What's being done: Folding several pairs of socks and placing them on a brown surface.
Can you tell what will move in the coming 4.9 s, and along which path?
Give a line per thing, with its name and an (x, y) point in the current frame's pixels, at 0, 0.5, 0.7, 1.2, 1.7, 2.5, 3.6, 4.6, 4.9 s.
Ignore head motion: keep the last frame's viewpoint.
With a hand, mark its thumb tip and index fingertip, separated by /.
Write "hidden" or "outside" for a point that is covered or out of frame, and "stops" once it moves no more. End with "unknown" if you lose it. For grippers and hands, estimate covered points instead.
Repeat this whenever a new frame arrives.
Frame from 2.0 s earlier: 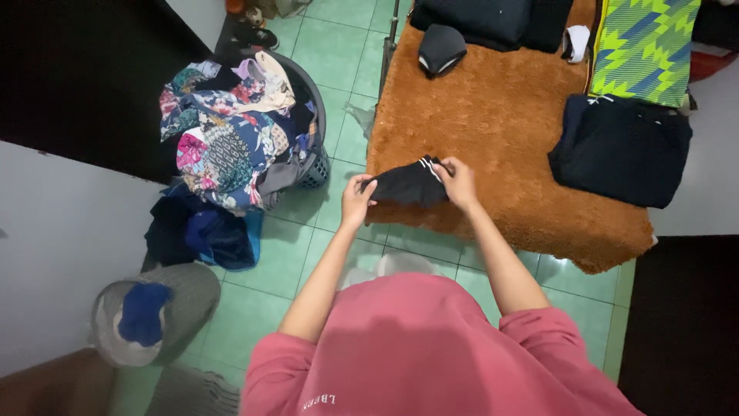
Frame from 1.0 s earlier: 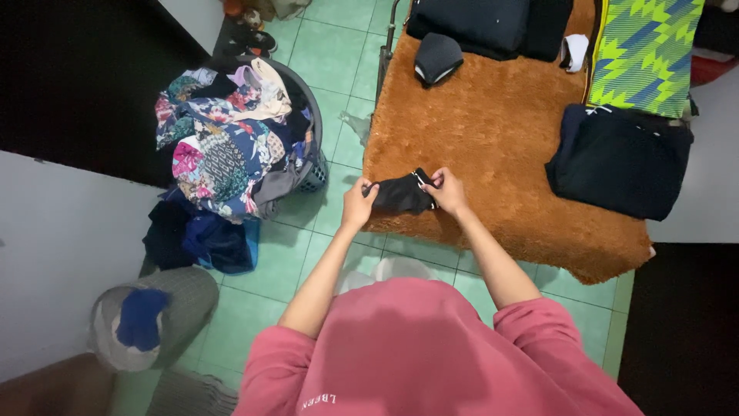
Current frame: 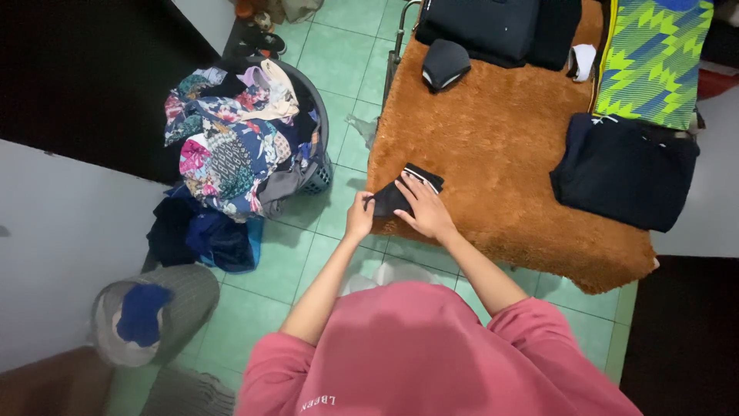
black socks with white stripes: (403, 191) (406, 194) (409, 190) (408, 191) (406, 185) (406, 185) (374, 191) (371, 186) (346, 184)
left hand: (372, 198)/(370, 194) (384, 213)/(377, 201) (386, 211)/(378, 200) (394, 229)/(392, 202) (391, 203)/(382, 202) (393, 197)/(388, 186) (365, 196)/(361, 162) (359, 176)/(372, 149) (335, 173)/(357, 148)
right hand: (394, 214)/(397, 182) (399, 223)/(393, 178) (394, 231)/(395, 197) (401, 216)/(399, 205) (396, 208)/(406, 192) (405, 193)/(406, 189) (369, 218)/(379, 193) (381, 200)/(379, 165) (352, 196)/(352, 159)

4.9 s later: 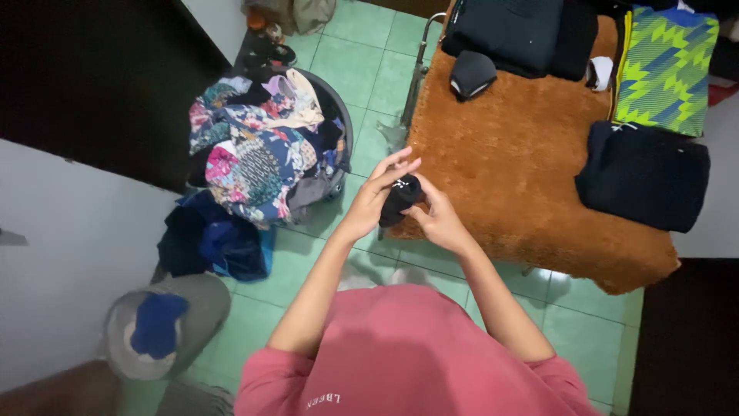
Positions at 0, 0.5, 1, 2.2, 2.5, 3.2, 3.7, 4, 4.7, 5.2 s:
black socks with white stripes: (401, 198) (330, 169) (284, 176) (281, 179) (274, 188) (288, 176) (297, 168) (302, 168) (328, 159) (377, 144)
left hand: (393, 187)/(418, 163) (325, 153)/(325, 149) (278, 159)/(277, 152) (263, 175)/(282, 148) (262, 184)/(275, 165) (268, 205)/(276, 162) (274, 185)/(280, 160) (276, 189)/(271, 150) (301, 170)/(301, 135) (370, 154)/(364, 124)
right hand: (403, 210)/(405, 173) (336, 186)/(337, 147) (290, 196)/(295, 157) (285, 195)/(296, 163) (281, 202)/(290, 174) (294, 181)/(311, 164) (304, 174)/(317, 160) (312, 173)/(328, 158) (331, 167)/(347, 155) (379, 146)/(397, 121)

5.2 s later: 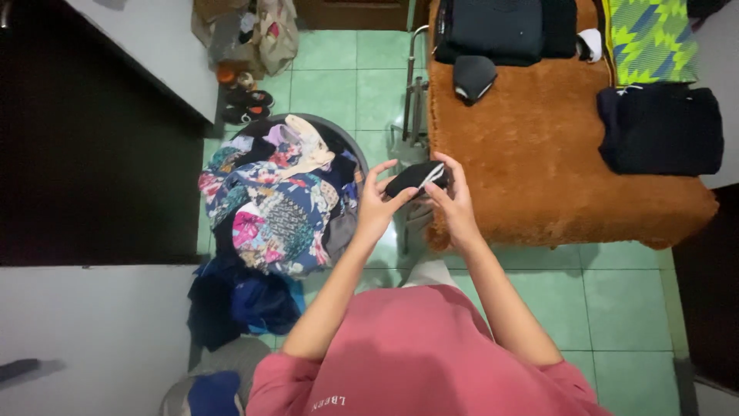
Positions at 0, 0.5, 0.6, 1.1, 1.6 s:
black socks with white stripes: (418, 180) (497, 115) (514, 102) (578, 64) (574, 76)
left hand: (412, 191)/(395, 163) (437, 129)/(430, 113) (438, 120)/(432, 107) (433, 118)/(428, 110) (440, 112)/(436, 103)
right hand: (427, 184)/(437, 154) (517, 112)/(500, 111) (535, 102)/(516, 103) (584, 68)/(568, 72) (562, 81)/(551, 90)

